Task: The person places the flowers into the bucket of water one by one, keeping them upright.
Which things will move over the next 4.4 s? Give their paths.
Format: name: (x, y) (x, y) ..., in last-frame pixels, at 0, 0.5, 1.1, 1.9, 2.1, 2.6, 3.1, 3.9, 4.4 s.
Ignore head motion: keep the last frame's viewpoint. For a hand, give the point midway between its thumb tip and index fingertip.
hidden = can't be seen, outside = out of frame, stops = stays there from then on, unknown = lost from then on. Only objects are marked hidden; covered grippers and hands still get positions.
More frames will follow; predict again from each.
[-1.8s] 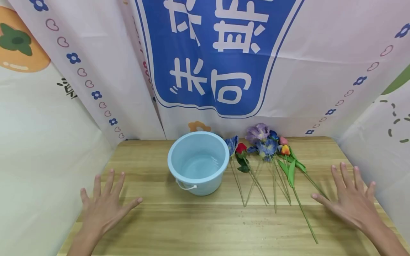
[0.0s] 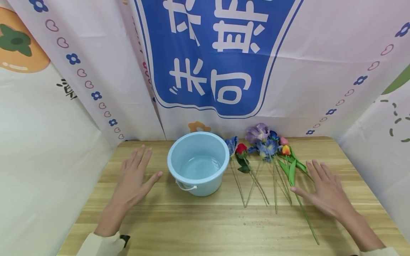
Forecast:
pink tulip: (305, 171) (305, 171) (305, 171) (305, 172) (305, 171) (317, 168) (313, 160) (306, 144) (286, 137)
left hand: (151, 160) (161, 156) (168, 154) (165, 153) (165, 153) (165, 153) (165, 153) (164, 156) (164, 157)
right hand: (294, 173) (296, 167) (301, 165) (300, 170) (301, 170) (310, 169) unknown

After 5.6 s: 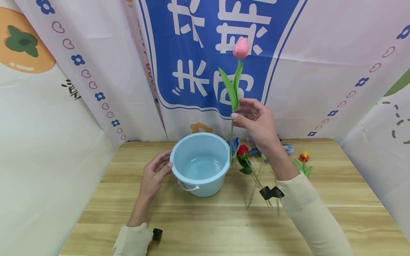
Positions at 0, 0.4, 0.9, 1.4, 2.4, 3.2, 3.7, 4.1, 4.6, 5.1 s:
pink tulip: (234, 107) (217, 108) (202, 133) (195, 139) (195, 148) stops
yellow-orange tulip: (305, 178) (305, 178) (305, 178) (305, 178) (305, 178) (305, 178) (305, 178) (305, 178) (305, 178) (298, 184)
right hand: (229, 109) (212, 110) (197, 133) (191, 140) (196, 139) (256, 137) (290, 147) unknown

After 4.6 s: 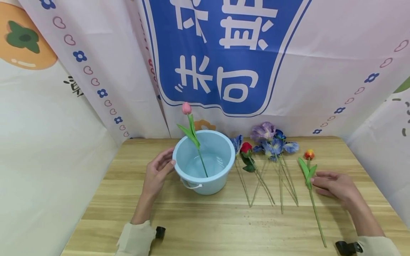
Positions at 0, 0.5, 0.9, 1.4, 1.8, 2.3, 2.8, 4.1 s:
yellow-orange tulip: (309, 186) (308, 184) (308, 183) (307, 182) (309, 178) (313, 166) (305, 147) (264, 106)
right hand: (308, 175) (302, 179) (303, 177) (301, 179) (303, 177) (306, 161) (299, 145) (260, 103)

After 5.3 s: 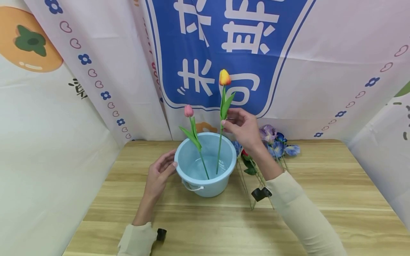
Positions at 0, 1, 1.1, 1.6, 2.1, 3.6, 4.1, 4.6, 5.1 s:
yellow-orange tulip: (223, 119) (206, 137) (204, 138) (206, 144) (207, 148) stops
red rose: (256, 174) (256, 174) (256, 174) (256, 174) (256, 174) (256, 174) (254, 169) (255, 167) (261, 159)
right hand: (218, 117) (200, 133) (199, 135) (201, 136) (225, 131) (253, 162) (247, 168) (248, 168) (254, 158)

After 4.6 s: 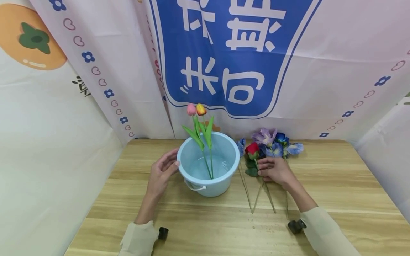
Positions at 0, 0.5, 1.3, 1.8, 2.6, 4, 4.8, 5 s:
red rose: (259, 170) (266, 161) (265, 146) (257, 135) (234, 124) (196, 145) (197, 155) (197, 155)
right hand: (251, 168) (258, 158) (259, 139) (251, 128) (229, 117) (190, 142) (192, 142) (198, 139)

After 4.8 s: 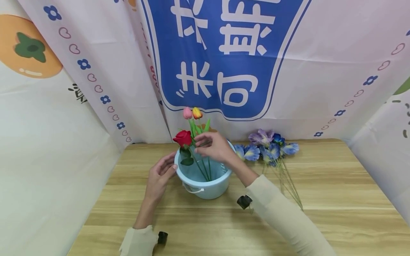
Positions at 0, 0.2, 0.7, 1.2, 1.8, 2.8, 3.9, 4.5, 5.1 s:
purple iris flower: (272, 156) (272, 156) (272, 156) (272, 156) (272, 156) (273, 158) (268, 150) (255, 131) (229, 113)
right hand: (189, 145) (195, 142) (223, 137) (253, 140) (272, 151) (270, 163) (263, 153) (249, 136) (224, 120)

